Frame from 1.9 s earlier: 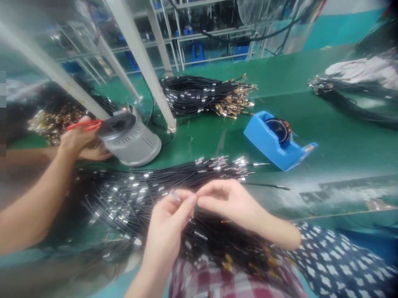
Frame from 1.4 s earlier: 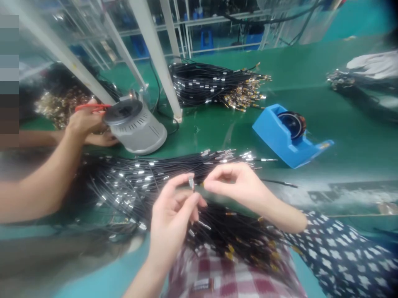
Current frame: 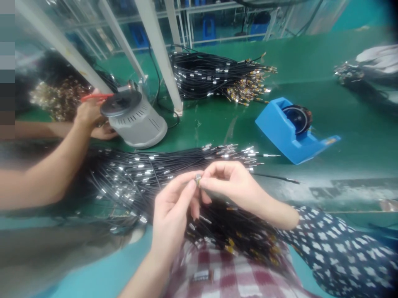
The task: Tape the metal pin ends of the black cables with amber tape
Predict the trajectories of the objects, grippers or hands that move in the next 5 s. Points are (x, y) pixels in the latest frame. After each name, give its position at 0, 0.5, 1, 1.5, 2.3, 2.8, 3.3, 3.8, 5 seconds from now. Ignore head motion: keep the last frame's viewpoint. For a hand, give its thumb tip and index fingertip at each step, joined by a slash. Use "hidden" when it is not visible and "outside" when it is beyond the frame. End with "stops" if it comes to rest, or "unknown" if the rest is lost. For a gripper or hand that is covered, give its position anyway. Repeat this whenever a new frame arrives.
black cable with metal ends: (198, 180) (193, 176) (196, 180) (196, 181) (219, 244) (221, 239) hidden hidden hidden
black cable with metal ends: hidden hidden hidden hidden hidden hidden (221, 151) (212, 179) hidden
left hand: (198, 182)/(201, 174) (201, 184)/(195, 187) (200, 184)/(200, 187) (206, 189)/(194, 188) (214, 237)/(228, 240) (198, 172)/(200, 174) (217, 167)/(220, 152) (212, 183)/(216, 189) unknown
right hand: (196, 180)/(205, 186) (205, 171)/(201, 173) (196, 177)/(199, 183) (196, 180)/(201, 185) (217, 175)/(218, 176) (230, 150)/(227, 147) (225, 149)/(225, 147) (208, 172)/(215, 176) (90, 115)/(87, 106)

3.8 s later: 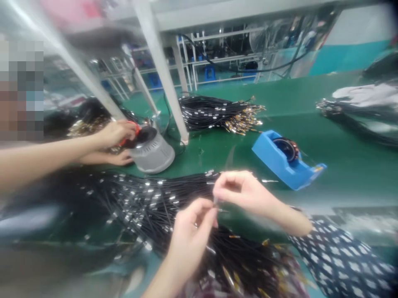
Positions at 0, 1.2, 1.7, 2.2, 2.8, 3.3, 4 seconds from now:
black cable with metal ends: (215, 203) hidden hidden (194, 201) (201, 207) (200, 205) (210, 206)
piece of amber tape: hidden hidden hidden (202, 179) (224, 223) (217, 209) (211, 209)
right hand: (212, 196)/(217, 200) (118, 147)/(117, 140) (113, 136)/(121, 135) (187, 180)/(209, 174) (219, 223)/(236, 203) (218, 210)/(218, 210) (210, 207)/(215, 213)

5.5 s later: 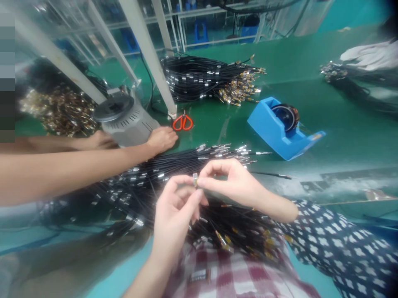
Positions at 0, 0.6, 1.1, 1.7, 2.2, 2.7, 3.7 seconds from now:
black cable with metal ends: (195, 180) (191, 178) (192, 184) (192, 186) (227, 246) (226, 246) hidden
left hand: (203, 188)/(194, 183) (197, 186)/(191, 187) (197, 187)/(198, 195) (198, 191)/(194, 197) (218, 246)/(227, 249) (198, 178)/(204, 178) (200, 182)/(207, 180)
right hand: (198, 182)/(201, 186) (198, 181)/(201, 183) (191, 185)/(197, 186) (189, 190)/(191, 186) (222, 160)/(222, 162) (229, 163)/(229, 166) (199, 201)/(203, 198)

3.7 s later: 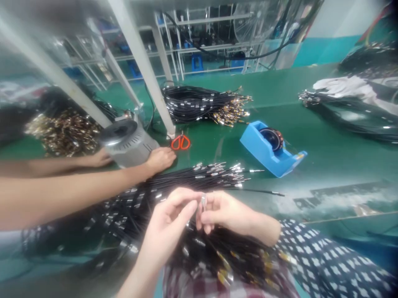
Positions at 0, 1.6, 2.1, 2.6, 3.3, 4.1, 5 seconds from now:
black cable with metal ends: (203, 203) hidden hidden (182, 195) (196, 205) (201, 202) (203, 202)
piece of amber tape: hidden hidden hidden hidden (216, 217) (206, 205) (205, 204)
right hand: (197, 222)/(201, 218) (70, 120)/(83, 125) (92, 141)/(91, 139) (112, 145)/(128, 145) (208, 211)/(223, 200) (209, 206)/(212, 209) (204, 206)/(209, 210)

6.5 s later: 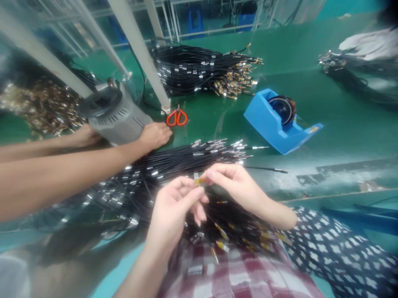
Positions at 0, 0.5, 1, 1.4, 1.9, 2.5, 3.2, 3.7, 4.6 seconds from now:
black cable with metal ends: (197, 178) (194, 179) (198, 180) (198, 188) (216, 203) hidden hidden hidden hidden
small bunch of black cables: hidden hidden hidden hidden hidden hidden (220, 168) (187, 174) (190, 172)
piece of amber tape: (200, 180) (196, 182) (198, 182) (198, 189) hidden hidden hidden hidden hidden
left hand: (206, 187)/(197, 190) (205, 187)/(196, 191) (205, 186)/(201, 191) (205, 193)/(205, 200) (213, 209)/(219, 209) (214, 162)/(218, 154) (208, 154)/(210, 155) (188, 170)/(201, 172) (196, 174)/(202, 187)
right hand: (204, 173)/(202, 183) (199, 181)/(203, 186) (198, 182)/(202, 187) (197, 190)/(200, 189) (234, 152)/(231, 149) (242, 149)/(241, 142) (234, 159)/(231, 161) (194, 162)/(190, 158) (209, 143)/(200, 150)

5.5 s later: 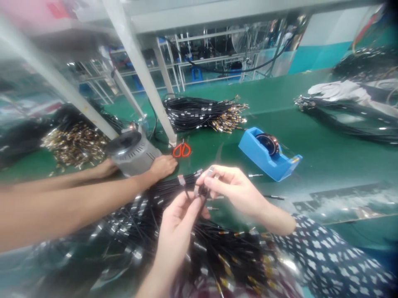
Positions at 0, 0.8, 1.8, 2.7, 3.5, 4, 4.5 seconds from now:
piece of amber tape: hidden hidden hidden hidden (296, 156) (294, 158) (272, 188)
left hand: (202, 198)/(205, 201) (202, 193)/(208, 189) (210, 196)/(221, 205) (210, 206)/(202, 199) unknown
right hand: (202, 180)/(200, 186) (202, 178)/(200, 179) (205, 183)/(209, 183) (291, 148)/(287, 152) (298, 155)/(296, 159) (297, 159)/(298, 164) (270, 187)/(270, 192)

